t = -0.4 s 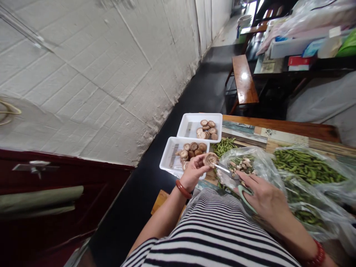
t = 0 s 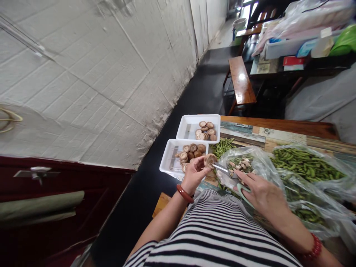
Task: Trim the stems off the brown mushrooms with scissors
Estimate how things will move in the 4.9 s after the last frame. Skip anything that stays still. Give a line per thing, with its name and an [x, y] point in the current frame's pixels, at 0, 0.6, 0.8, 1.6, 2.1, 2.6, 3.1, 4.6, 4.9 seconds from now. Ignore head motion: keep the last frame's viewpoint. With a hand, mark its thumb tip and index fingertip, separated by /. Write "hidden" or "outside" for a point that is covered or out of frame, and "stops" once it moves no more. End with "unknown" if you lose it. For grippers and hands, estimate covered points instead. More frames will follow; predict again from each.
green-handled scissors: [234, 177] [237, 179] [240, 177] [245, 177] [244, 177] [260, 179] [261, 176] [259, 178] [255, 181]
brown mushroom: [210, 161] [215, 163] [217, 164] [222, 169] [222, 171] [223, 172] [221, 170] [215, 173] [216, 170]
left hand: [213, 168]/[210, 157] [220, 169]/[216, 160] [220, 168]/[217, 161] [223, 170]/[224, 163] [224, 168]/[225, 166] [221, 168]/[223, 165] [225, 176]/[223, 162] [218, 179]/[218, 167] [219, 176]/[219, 164]
right hand: [239, 184]/[235, 172] [244, 184]/[236, 174] [243, 184]/[240, 173] [257, 186]/[247, 173] [260, 182]/[246, 173] [261, 188]/[259, 175] [272, 186]/[263, 173] [253, 184]/[249, 175] [251, 186]/[249, 177]

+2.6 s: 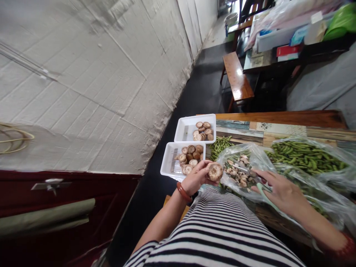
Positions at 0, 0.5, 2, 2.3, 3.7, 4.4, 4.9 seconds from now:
green-handled scissors: [254, 177] [254, 174] [251, 176] [249, 179] [244, 180] [224, 178] [218, 180]
brown mushroom: [215, 172] [213, 170] [207, 174] [209, 171] [207, 148] hidden hidden
left hand: [212, 169]/[215, 165] [216, 177]/[215, 163] [209, 180]/[210, 168] [211, 176]/[212, 164] [209, 148]/[208, 147] [184, 156]/[184, 157] [189, 165]/[186, 167]
right hand: [255, 185]/[253, 172] [265, 183]/[255, 170] [245, 182]/[243, 174] [244, 184]/[243, 176] [239, 183]/[240, 176] [217, 183]/[217, 176] [213, 183]/[213, 180]

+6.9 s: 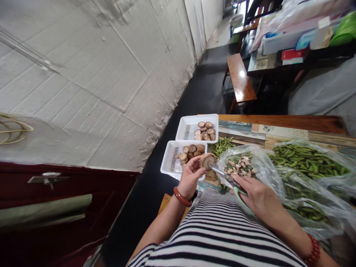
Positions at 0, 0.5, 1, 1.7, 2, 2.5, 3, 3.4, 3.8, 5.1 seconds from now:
green-handled scissors: [233, 182] [245, 184] [236, 184] [244, 182] [241, 179] [244, 184] [229, 183] [223, 182] [224, 181] [230, 172]
brown mushroom: [208, 162] [208, 162] [213, 163] [214, 166] [217, 171] [209, 155] hidden hidden hidden hidden
brown mushroom: hidden hidden hidden hidden hidden hidden hidden [179, 158] [191, 156] [203, 162]
left hand: [208, 168]/[204, 158] [206, 166]/[205, 157] [212, 171]/[212, 160] [212, 164]/[211, 160] [216, 166]/[215, 164] [208, 153]/[207, 153] [181, 148]/[180, 149] [181, 152]/[180, 153] [190, 152]/[188, 153] [204, 167]/[204, 156]
right hand: [235, 188]/[231, 176] [240, 186]/[240, 176] [237, 192]/[235, 179] [249, 189]/[242, 175] [256, 186]/[241, 174] [240, 187]/[239, 179] [226, 184]/[226, 178] [220, 185]/[219, 178] [220, 183]/[220, 176] [232, 179]/[230, 168]

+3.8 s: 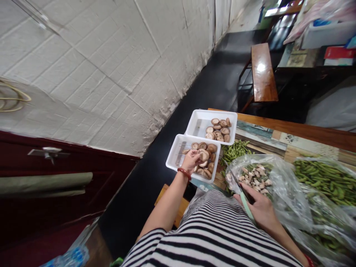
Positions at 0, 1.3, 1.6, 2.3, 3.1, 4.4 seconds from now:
green-handled scissors: [241, 192] [253, 185] [250, 186] [246, 184] [252, 189] [243, 187]
brown mushroom: [203, 156] [222, 168] [220, 152] hidden hidden hidden
brown mushroom: hidden [196, 171] [195, 166] [194, 160] [206, 156] [223, 165]
left hand: [203, 152]/[200, 152] [223, 174]/[223, 162] [221, 152]/[219, 150] [205, 159]/[202, 157] [209, 155]/[206, 155] [223, 174]/[219, 159]
right hand: [237, 194]/[236, 184] [256, 195]/[253, 180] [250, 196]/[249, 181] [246, 191]/[244, 177] [251, 197]/[250, 183] [243, 196]/[242, 179]

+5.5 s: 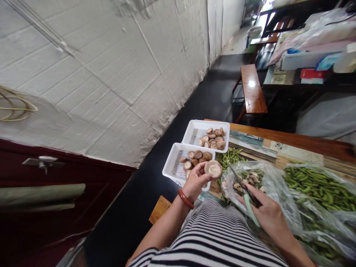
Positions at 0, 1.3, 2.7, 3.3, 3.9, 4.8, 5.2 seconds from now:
green-handled scissors: [245, 191] [245, 195] [244, 200] [252, 195] [252, 191] [270, 194] [271, 192]
brown mushroom: hidden hidden [213, 173] [224, 172] [229, 172] [233, 173] [234, 178]
left hand: [214, 175]/[210, 164] [210, 148]/[207, 145] [215, 177]/[216, 169] [225, 180]/[224, 165] [233, 180]/[229, 168] [235, 178]/[231, 166] [231, 176]/[235, 169]
right hand: [241, 198]/[242, 184] [243, 199]/[243, 189] [241, 208]/[240, 194] [255, 208]/[252, 189] [270, 202]/[253, 186] [263, 196]/[258, 186] [278, 203]/[270, 185]

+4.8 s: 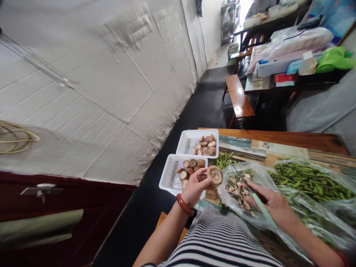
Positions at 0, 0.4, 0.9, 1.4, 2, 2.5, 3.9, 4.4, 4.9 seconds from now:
green-handled scissors: [253, 192] [251, 190] [240, 189] [238, 186] [269, 191] [246, 188] [258, 189] [249, 196] [244, 198]
brown mushroom: [215, 176] [215, 180] [212, 178] [210, 177] [212, 183] [215, 183] [215, 188] [208, 180] [196, 149]
left hand: [214, 180]/[214, 170] [210, 179]/[217, 172] [212, 186]/[212, 171] [213, 186]/[210, 171] [212, 193]/[213, 173] [213, 192]/[215, 174] [210, 195]/[217, 180] [208, 173]/[211, 178] [196, 152]/[197, 152]
right hand: [247, 195]/[243, 186] [259, 200]/[250, 183] [256, 200]/[240, 184] [256, 195]/[239, 183] [267, 199]/[262, 180] [266, 194]/[247, 180] [258, 201]/[252, 182] [245, 202]/[244, 190] [238, 204]/[239, 193]

